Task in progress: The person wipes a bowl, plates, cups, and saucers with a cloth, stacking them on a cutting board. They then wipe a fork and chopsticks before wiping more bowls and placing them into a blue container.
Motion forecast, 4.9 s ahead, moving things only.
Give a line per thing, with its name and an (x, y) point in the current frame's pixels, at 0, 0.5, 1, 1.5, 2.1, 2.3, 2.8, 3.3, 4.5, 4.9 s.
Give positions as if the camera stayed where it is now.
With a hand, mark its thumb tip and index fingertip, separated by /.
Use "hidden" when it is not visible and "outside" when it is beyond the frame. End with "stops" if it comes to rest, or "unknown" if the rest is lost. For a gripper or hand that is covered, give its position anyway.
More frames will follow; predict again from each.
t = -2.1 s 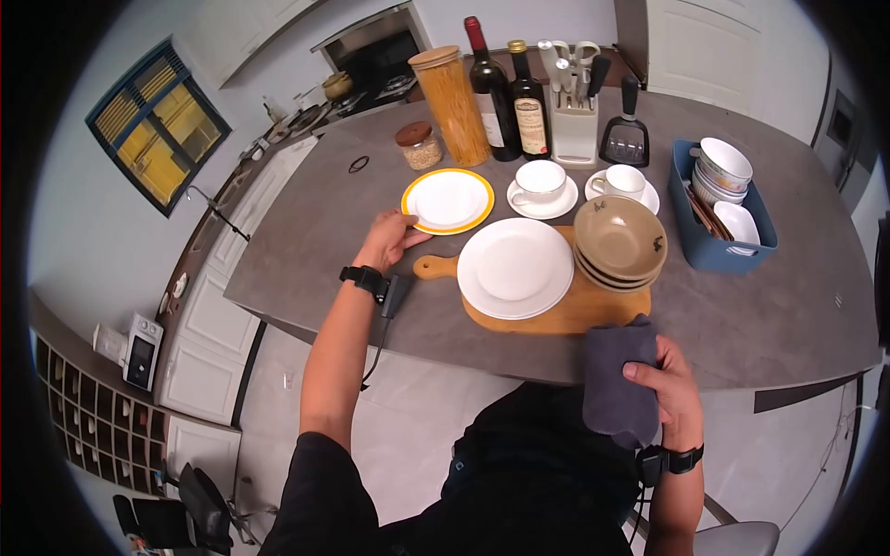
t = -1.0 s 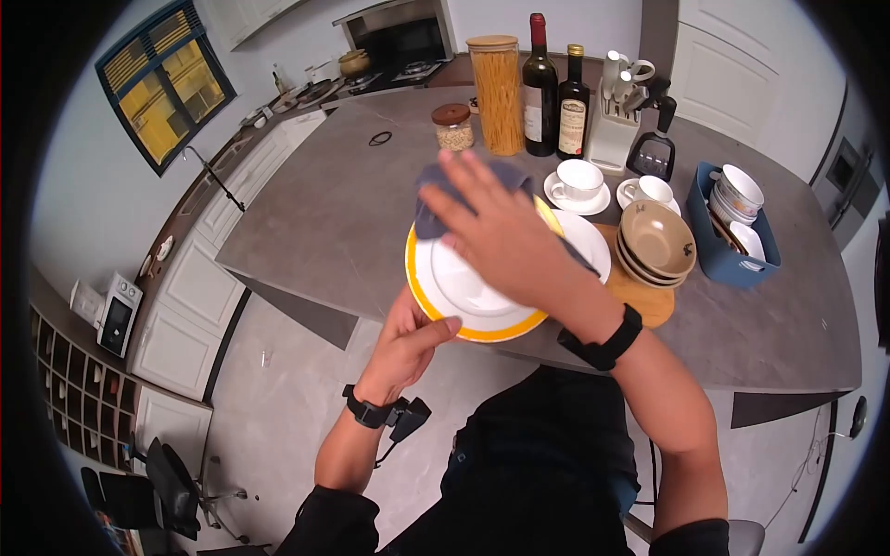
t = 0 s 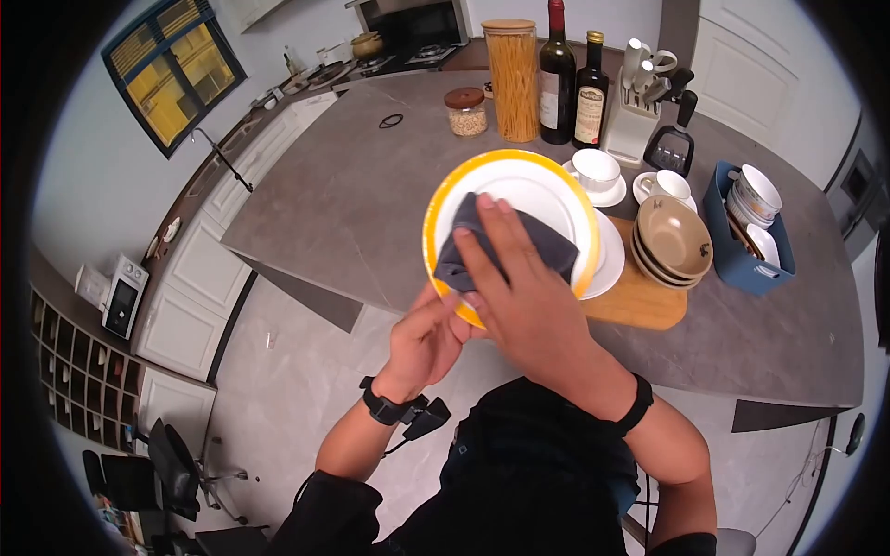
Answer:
white plate with yellow rim: (510, 236) (474, 240) (527, 339) (514, 349) (517, 302) (468, 199) (483, 174) (489, 172) (520, 166) (520, 166)
dark grey cloth: (503, 247) (525, 262) (547, 244) (576, 332) (576, 409) (588, 378) (667, 368) (655, 379) (658, 361) (660, 365)
plain white plate: (602, 260) (602, 260) (602, 260) (602, 260) (602, 260) (602, 260) (602, 260) (602, 260) (595, 193) (570, 145)
left hand: (448, 294)/(471, 256) (395, 258)/(441, 241) (486, 292)/(492, 293) (494, 302)/(459, 292) (453, 242)/(429, 240) (413, 161)/(401, 171) (442, 150)/(440, 158) (459, 155)/(445, 156) (540, 217)/(527, 206) (503, 157)/(496, 163)
right hand: (474, 295)/(467, 233) (527, 309)/(496, 273) (553, 213)/(518, 226) (526, 323)/(507, 276) (524, 347)/(480, 360) (575, 354)/(544, 374) (673, 353)/(639, 355) (660, 373)/(645, 369) (667, 348)/(639, 350) (668, 347)/(640, 349)

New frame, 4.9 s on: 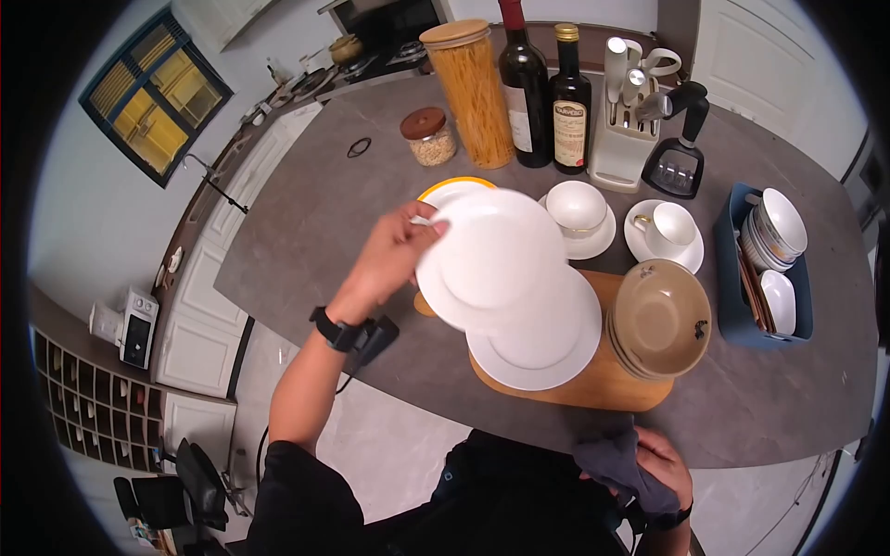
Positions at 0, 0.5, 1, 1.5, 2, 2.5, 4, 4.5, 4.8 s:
plain white plate: (491, 260) (453, 215) (458, 220) (464, 220) (486, 236) (486, 236) hidden hidden hidden
plain white plate: (537, 334) (537, 334) (537, 334) (537, 334) (538, 324) (450, 202) (473, 241) stops
brown ceramic bowl: (663, 317) (663, 317) (663, 317) (663, 317) (663, 317) (663, 317) (663, 317) (665, 315) (523, 196)
left hand: (448, 222)/(444, 225) (415, 197)/(410, 202) (425, 214)/(409, 215) (420, 208)/(398, 204) (500, 297)/(490, 286) (404, 195)/(406, 195) (484, 216)/(478, 196) (641, 280)/(636, 264) (482, 187)/(491, 184)

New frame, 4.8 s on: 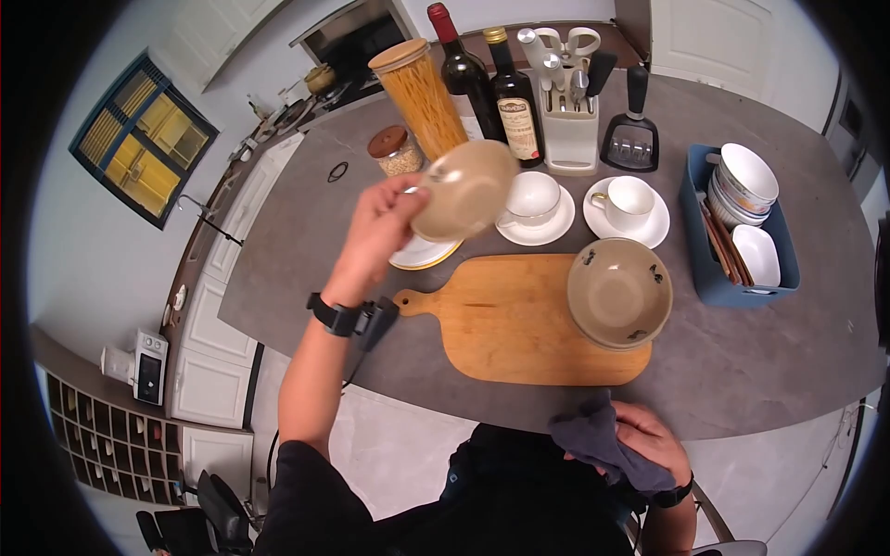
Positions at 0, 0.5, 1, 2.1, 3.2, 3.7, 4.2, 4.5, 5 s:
brown ceramic bowl: (463, 190) (409, 208) (411, 209) (409, 227) stops
brown ceramic bowl: (619, 291) (619, 291) (619, 291) (558, 214) (405, 205) (404, 217) stops
brown ceramic bowl: hidden hidden hidden (617, 298) (617, 298) (617, 298) (550, 237) (394, 185) (401, 196)
left hand: (428, 189)/(439, 186) (383, 208)/(389, 208) (387, 208)/(391, 210) (509, 195)/(510, 190) (379, 203)/(385, 204) (462, 216)/(461, 213) (500, 234)/(505, 214) (366, 187)/(374, 178) (371, 199)/(374, 194)

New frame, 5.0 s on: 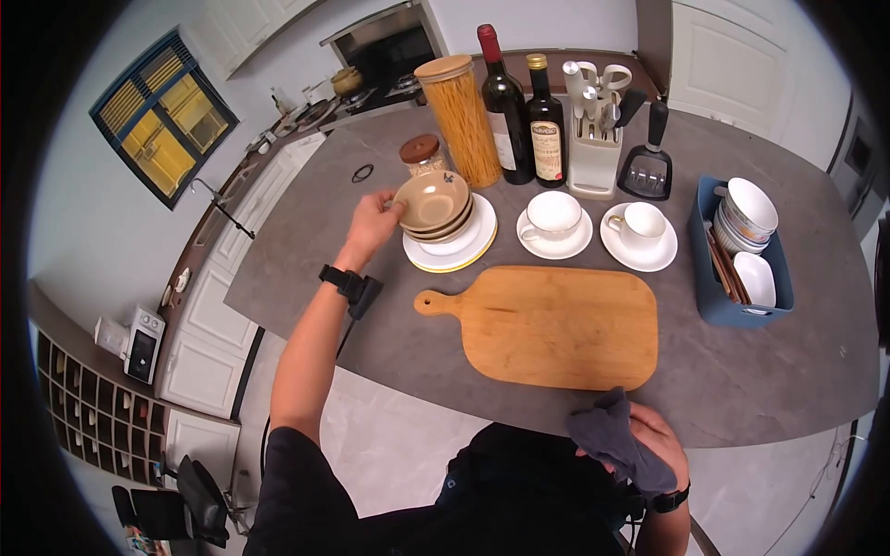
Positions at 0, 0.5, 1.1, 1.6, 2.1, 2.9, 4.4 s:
dark grey cloth: (617, 442) (621, 437) (622, 434) (622, 429) (638, 407) (598, 232) (585, 246)
wide white teacup: (553, 215) (553, 215) (553, 215) (555, 215) (556, 214) (573, 260) (549, 138)
left hand: (402, 202)/(405, 198) (386, 191)/(383, 194) (521, 241)/(516, 229) (542, 240)/(541, 223) (552, 232)/(549, 218) (592, 231)/(603, 232) (562, 189)/(561, 176)
right hand: (627, 419)/(595, 420) (632, 405)/(601, 401) (626, 403)/(596, 411) (629, 397)/(596, 396) (687, 365)/(618, 355) (591, 224)/(605, 183) (567, 194)/(554, 187)

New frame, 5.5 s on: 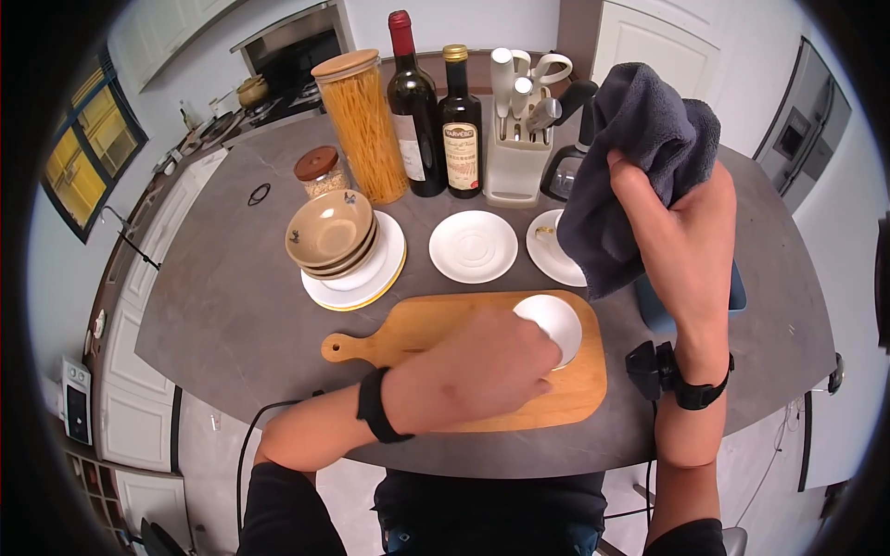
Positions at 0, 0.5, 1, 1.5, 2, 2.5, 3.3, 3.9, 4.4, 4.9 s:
dark grey cloth: (637, 167) (636, 165) (616, 169) (610, 202) (558, 257) (534, 308) (606, 245) (471, 215) (590, 134) (567, 207)
white saucer: (473, 246) (478, 245) (472, 204) (541, 222) (480, 108) (545, 125) (512, 135) (529, 143) (535, 192) (477, 161)
left hand: (525, 364)/(525, 360) (473, 280)/(466, 269) (451, 188)/(448, 191) (509, 237)/(514, 212) (412, 168)/(421, 132) (468, 192)/(462, 173) (471, 177)/(492, 136) (380, 128)/(518, 178) (511, 186)/(526, 171) (435, 142)/(450, 139)
right hand: (626, 165)/(632, 164) (627, 161)/(631, 158) (607, 143)/(623, 126) (622, 131)/(590, 117) (593, 151)/(528, 160) (535, 219)/(504, 244) (593, 145)/(567, 162) (491, 273)/(466, 184) (594, 156)/(608, 92) (584, 233)/(597, 236)

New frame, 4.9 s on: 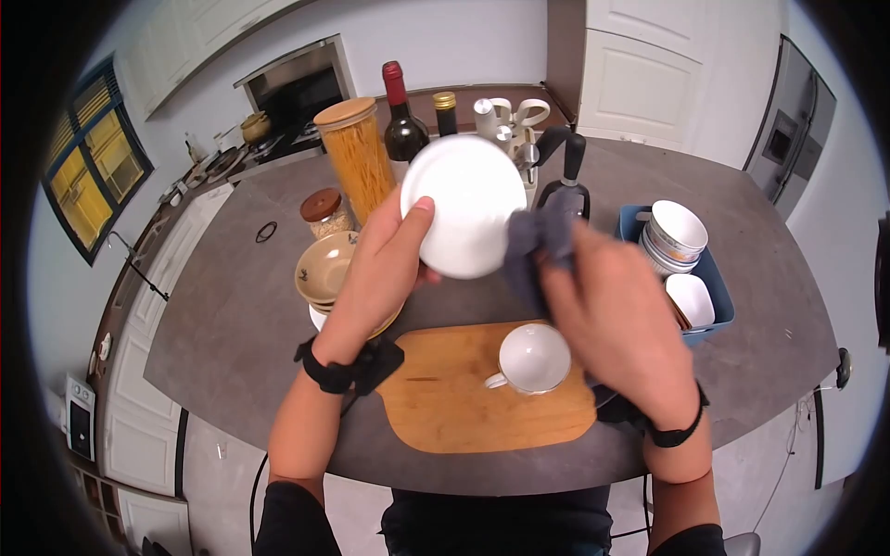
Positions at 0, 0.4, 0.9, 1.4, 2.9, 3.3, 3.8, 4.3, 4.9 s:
dark grey cloth: (540, 243) (608, 218) (602, 219) (599, 222) (580, 217) (581, 217) (576, 217) (602, 218) (587, 225)
wide white teacup: (534, 359) (534, 359) (534, 359) (534, 359) (472, 272) stops
white saucer: (463, 206) (472, 271) (470, 280) (474, 287) stops
left hand: (425, 193)/(439, 187) (453, 259)/(457, 254) (441, 279)/(437, 264) (475, 286)/(455, 249) (471, 300)/(477, 240) (465, 294)/(477, 239) (468, 298)/(475, 238) (466, 280)/(463, 218) (463, 293)/(473, 239)
right hand: (554, 265)/(568, 266) (614, 221)/(613, 240) (605, 220)/(596, 232) (596, 223)/(592, 235) (592, 224)/(588, 232) (585, 223)/(579, 232) (583, 219)/(575, 235) (610, 201)/(620, 205) (604, 207)/(602, 182)

